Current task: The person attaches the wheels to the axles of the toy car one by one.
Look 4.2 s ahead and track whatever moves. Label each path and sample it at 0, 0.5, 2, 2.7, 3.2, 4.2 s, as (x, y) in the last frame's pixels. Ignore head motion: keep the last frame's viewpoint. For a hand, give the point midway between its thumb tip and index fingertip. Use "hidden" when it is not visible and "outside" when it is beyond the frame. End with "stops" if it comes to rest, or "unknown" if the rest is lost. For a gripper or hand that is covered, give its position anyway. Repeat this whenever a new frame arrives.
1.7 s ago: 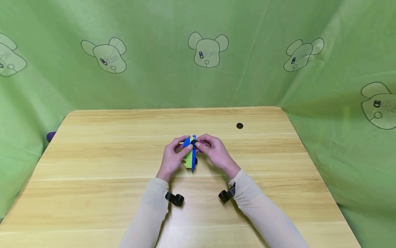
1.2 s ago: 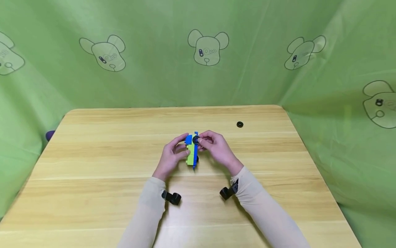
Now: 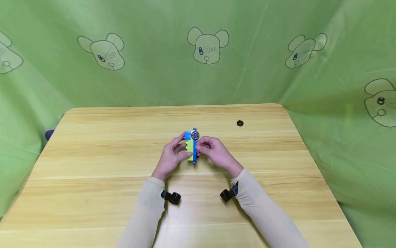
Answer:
black toy wheel: (240, 123) (240, 123) (242, 124) (241, 129) (240, 134) (227, 145)
right hand: (206, 147) (230, 132) (250, 124) (249, 129) (249, 135) (234, 146)

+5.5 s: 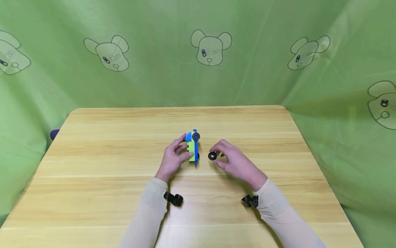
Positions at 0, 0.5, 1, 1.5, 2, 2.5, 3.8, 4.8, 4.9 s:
black toy wheel: (212, 156) (203, 157) (199, 157) (199, 158) (200, 158) (198, 158) (200, 158) (197, 154) (196, 152)
right hand: (221, 156) (213, 157) (209, 157) (207, 158) (208, 159) (209, 153) (211, 156) (208, 153) (207, 152)

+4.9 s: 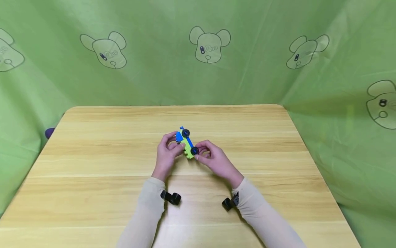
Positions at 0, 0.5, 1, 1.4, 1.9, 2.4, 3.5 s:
blue and green toy block car: (187, 143) (185, 140) (188, 139) (187, 139) (190, 139) (191, 134) (190, 122)
black toy wheel: (194, 151) (194, 141) (197, 138) (198, 134) (200, 134) (200, 129) hidden
left hand: (191, 138) (186, 138) (186, 133) (186, 136) (188, 136) (190, 130) (191, 118)
right hand: (205, 151) (205, 147) (207, 144) (210, 139) (214, 138) (214, 132) (211, 120)

